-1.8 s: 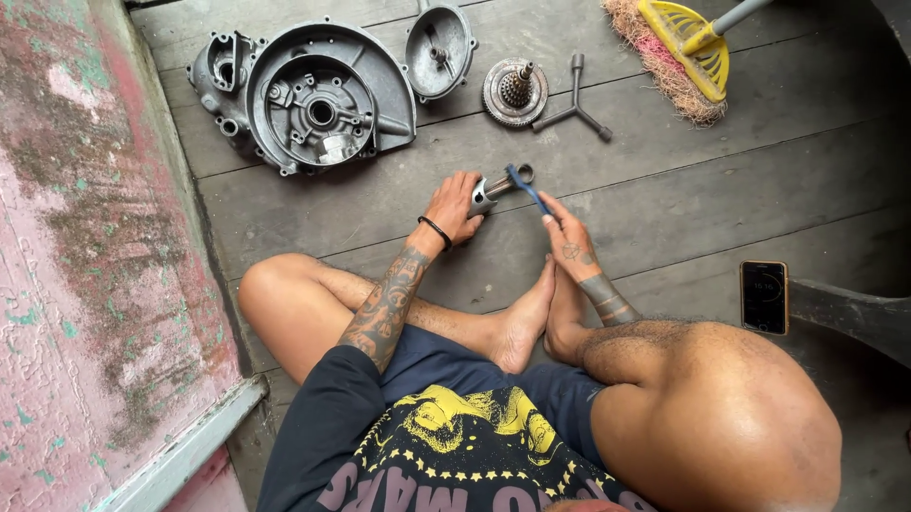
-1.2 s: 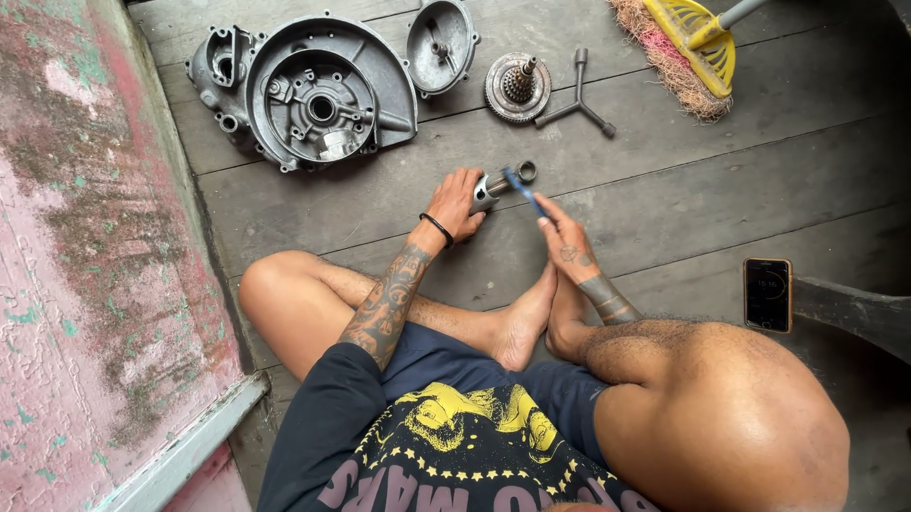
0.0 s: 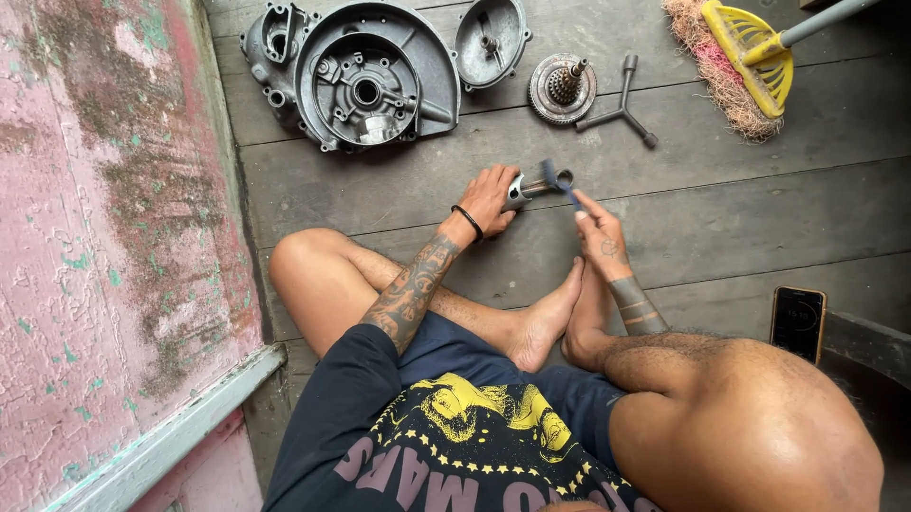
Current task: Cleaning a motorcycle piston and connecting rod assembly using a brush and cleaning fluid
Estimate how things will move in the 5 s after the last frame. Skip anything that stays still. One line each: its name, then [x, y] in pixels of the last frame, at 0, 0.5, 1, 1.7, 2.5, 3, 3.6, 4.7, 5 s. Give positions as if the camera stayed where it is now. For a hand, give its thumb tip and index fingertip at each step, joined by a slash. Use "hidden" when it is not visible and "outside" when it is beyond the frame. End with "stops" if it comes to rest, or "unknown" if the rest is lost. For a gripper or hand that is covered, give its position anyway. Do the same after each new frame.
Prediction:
small blue cleaning brush: [568, 191] [573, 190] [556, 201] [639, 174] [598, 195] [590, 203] [588, 192] [572, 188] [564, 199]
right hand: [574, 218]/[565, 195] [578, 222]/[571, 198] [582, 226]/[579, 195] [644, 210]/[645, 181] [615, 219]/[601, 201] [613, 227]/[598, 199] [610, 223]/[595, 200] [587, 223]/[578, 194] [585, 228]/[575, 198]

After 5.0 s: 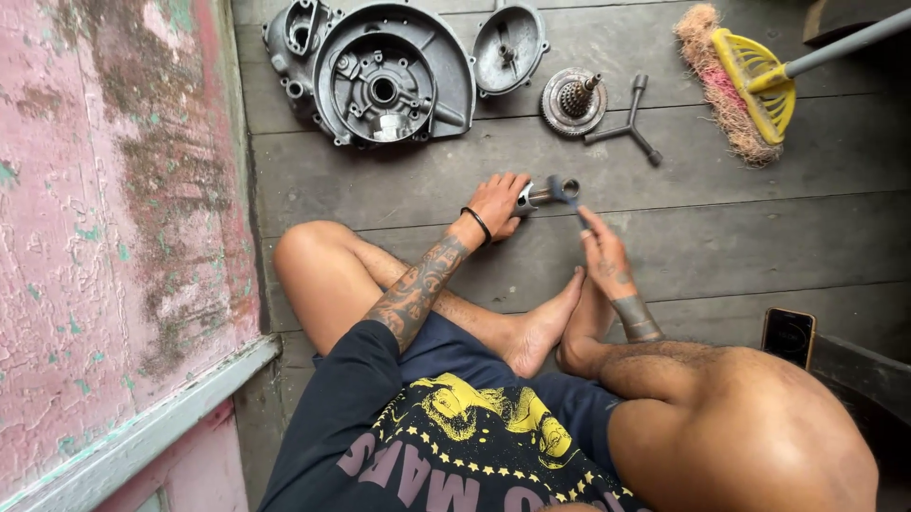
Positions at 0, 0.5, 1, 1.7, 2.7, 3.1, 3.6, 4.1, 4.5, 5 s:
metal piston with connecting rod: [541, 196] [540, 195] [539, 200] [538, 203] [529, 219] [535, 209] [541, 209] [542, 190] [538, 191] [535, 186]
small blue cleaning brush: [572, 203] [567, 208] [572, 208] [578, 205] [861, 294] [773, 255] [608, 181] [598, 188] [595, 189] [571, 206]
left hand: [517, 220]/[527, 176] [517, 218]/[526, 174] [514, 221]/[523, 176] [513, 222]/[522, 177] [500, 234]/[515, 189] [497, 234]/[519, 181] [519, 227]/[521, 178] [528, 211]/[520, 171] [517, 214]/[516, 170] [515, 212]/[511, 164]
right hand: [592, 233]/[583, 203] [593, 232]/[584, 204] [591, 234]/[584, 207] [593, 237]/[589, 209] outside/[906, 301] [788, 312]/[773, 267] [616, 223]/[615, 193] [603, 226]/[619, 195] [598, 222]/[613, 191] [582, 237]/[574, 207]

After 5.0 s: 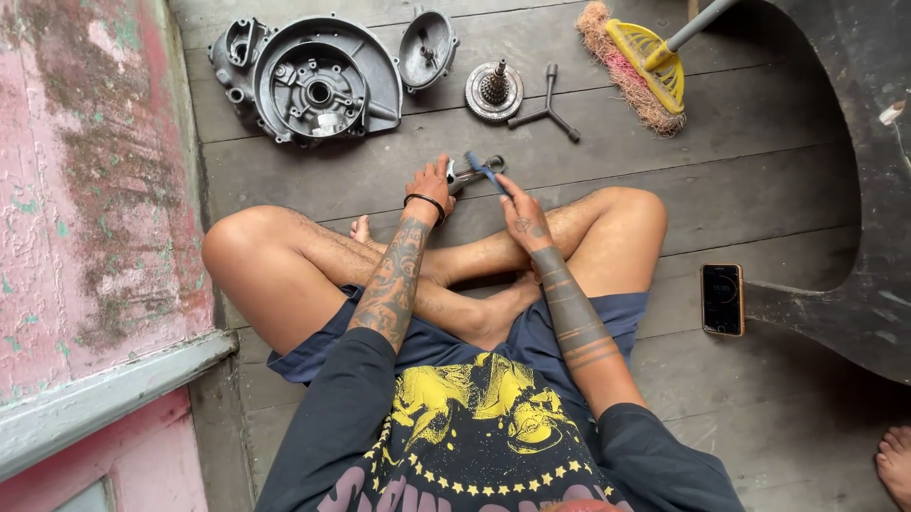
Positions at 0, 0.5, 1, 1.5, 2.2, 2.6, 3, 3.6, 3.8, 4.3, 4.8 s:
right hand: [502, 201]/[491, 174] [503, 197]/[491, 172] [511, 187]/[504, 160] [501, 197]/[488, 173] [502, 196]/[494, 171] [502, 195]/[496, 172] [493, 199]/[487, 178] [508, 193]/[504, 175] [501, 197]/[494, 180] stops

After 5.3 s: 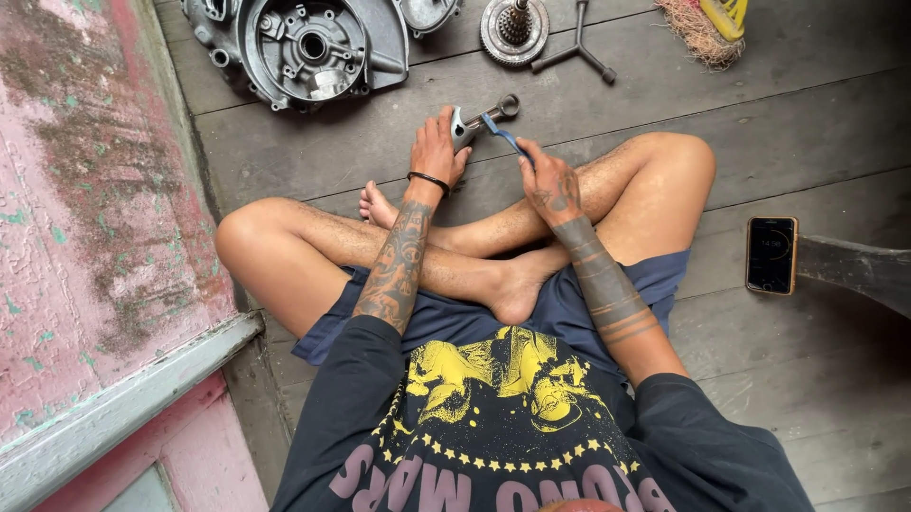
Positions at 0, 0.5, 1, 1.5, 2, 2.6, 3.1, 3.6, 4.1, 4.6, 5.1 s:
small blue cleaning brush: [507, 137] [508, 136] [509, 134] [508, 133] [516, 127] [558, 107] [564, 102] [542, 103] [502, 125] [516, 130] [508, 141]
right hand: [524, 162]/[515, 143] [523, 159]/[517, 140] [522, 158]/[514, 140] [520, 158]/[516, 138] [540, 142]/[534, 117] [561, 136]/[554, 114] [574, 131]/[572, 106] [555, 130]/[553, 108] [530, 143]/[523, 122] [536, 151]/[534, 127] [524, 167]/[516, 143]

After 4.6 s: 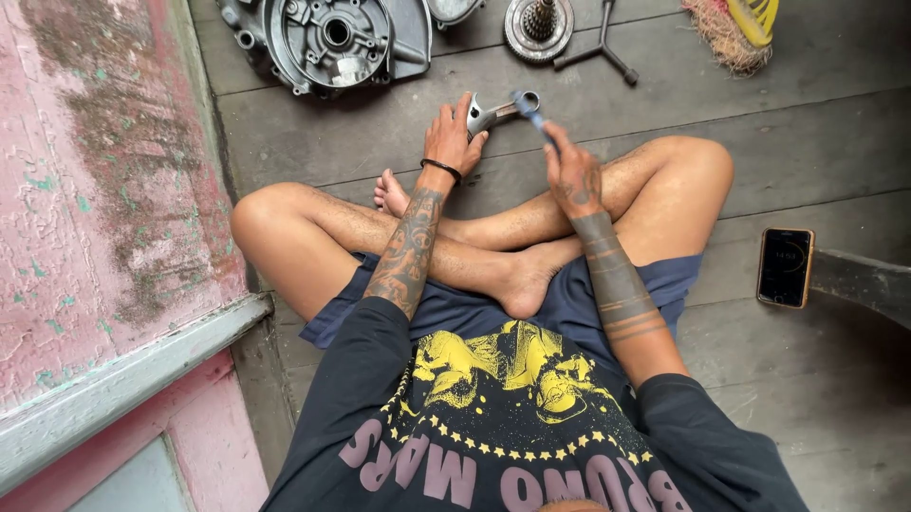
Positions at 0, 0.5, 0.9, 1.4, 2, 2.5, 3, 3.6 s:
small blue cleaning brush: [538, 122] [529, 134] [515, 137] [507, 138] [523, 127] [512, 133] [512, 136] [527, 127]
right hand: [557, 146]/[557, 120] [544, 161]/[537, 136] [531, 163]/[522, 137] [530, 162]/[521, 137] [532, 156]/[522, 130] [528, 160]/[519, 134] [534, 161]/[523, 137] [536, 156]/[527, 133]

